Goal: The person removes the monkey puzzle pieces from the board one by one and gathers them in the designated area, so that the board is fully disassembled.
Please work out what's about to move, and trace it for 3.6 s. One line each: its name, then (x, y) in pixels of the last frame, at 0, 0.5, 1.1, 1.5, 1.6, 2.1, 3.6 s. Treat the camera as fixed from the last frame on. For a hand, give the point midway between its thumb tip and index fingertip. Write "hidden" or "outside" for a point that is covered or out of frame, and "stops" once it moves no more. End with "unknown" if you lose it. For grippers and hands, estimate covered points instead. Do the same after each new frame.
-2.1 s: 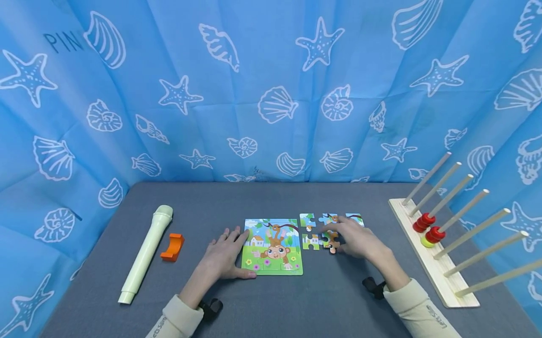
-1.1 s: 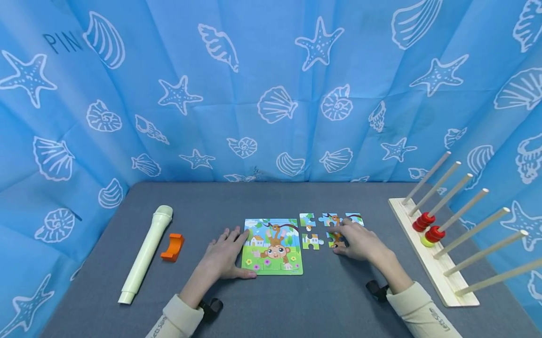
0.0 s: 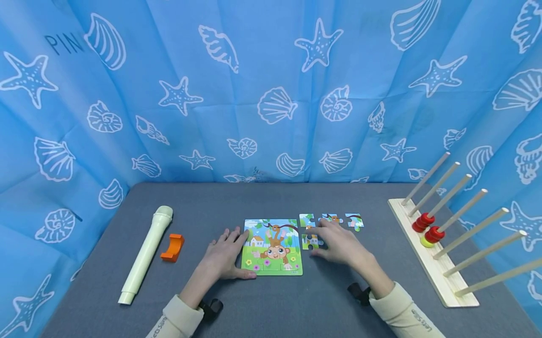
puzzle piece with monkey ear and trees: (290, 240) (290, 240) (290, 240) (287, 242) (285, 242) (287, 241) (303, 236)
right hand: (314, 244) (298, 246) (285, 251) (287, 251) (287, 251) (288, 251) (307, 239)

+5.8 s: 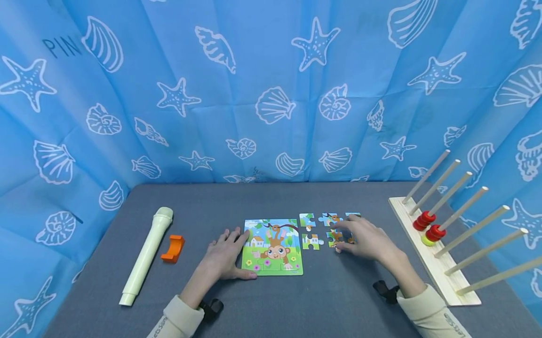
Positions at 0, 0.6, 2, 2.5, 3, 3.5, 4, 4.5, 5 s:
green corner puzzle piece with two flowers: (254, 260) (254, 260) (254, 260) (253, 261) (252, 260) (252, 260) (267, 253) (306, 259) (314, 264)
right hand: (339, 238) (290, 245) (258, 266) (257, 266) (256, 265) (255, 261) (271, 254) (309, 261) (317, 267)

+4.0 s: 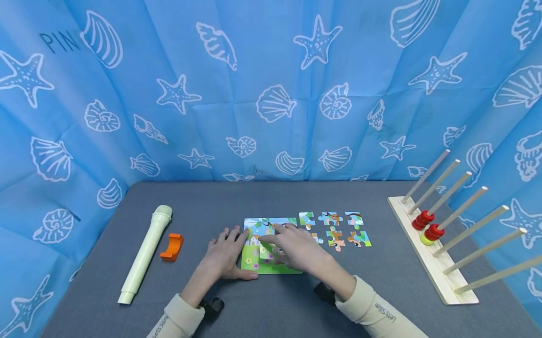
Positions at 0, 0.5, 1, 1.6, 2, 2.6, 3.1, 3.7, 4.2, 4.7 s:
green corner puzzle piece with two flowers: (268, 252) (307, 258) (315, 263) stops
right hand: (271, 253) (309, 260) (317, 265) (315, 266) (310, 263) (292, 260) (278, 264) (272, 267) stops

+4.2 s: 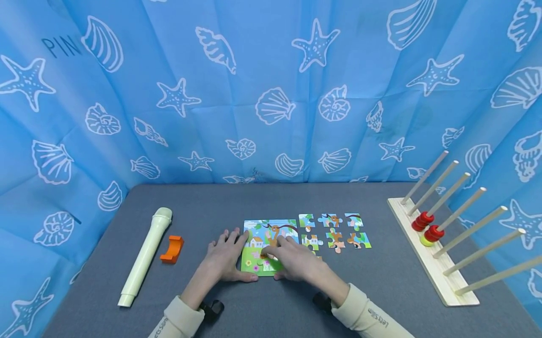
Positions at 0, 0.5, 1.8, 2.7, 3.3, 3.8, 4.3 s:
green puzzle piece with monkey chin: (270, 263) (270, 262) (282, 256) (339, 263) (340, 264) (345, 263) (345, 263)
right hand: (273, 268) (273, 269) (287, 259) (340, 267) (337, 267) (334, 264) (318, 262)

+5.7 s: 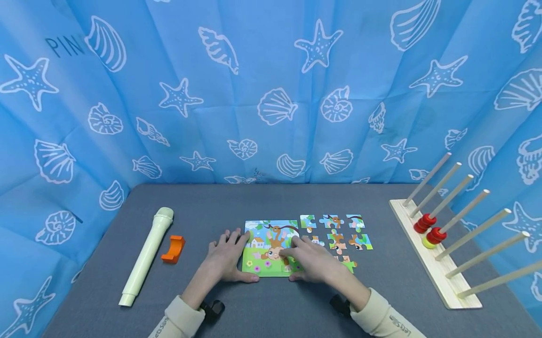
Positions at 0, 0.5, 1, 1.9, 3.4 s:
green corner puzzle piece with small flower: (289, 263) (289, 262) (290, 261) (298, 257) (369, 261)
right hand: (290, 269) (290, 269) (291, 268) (303, 260) (369, 266)

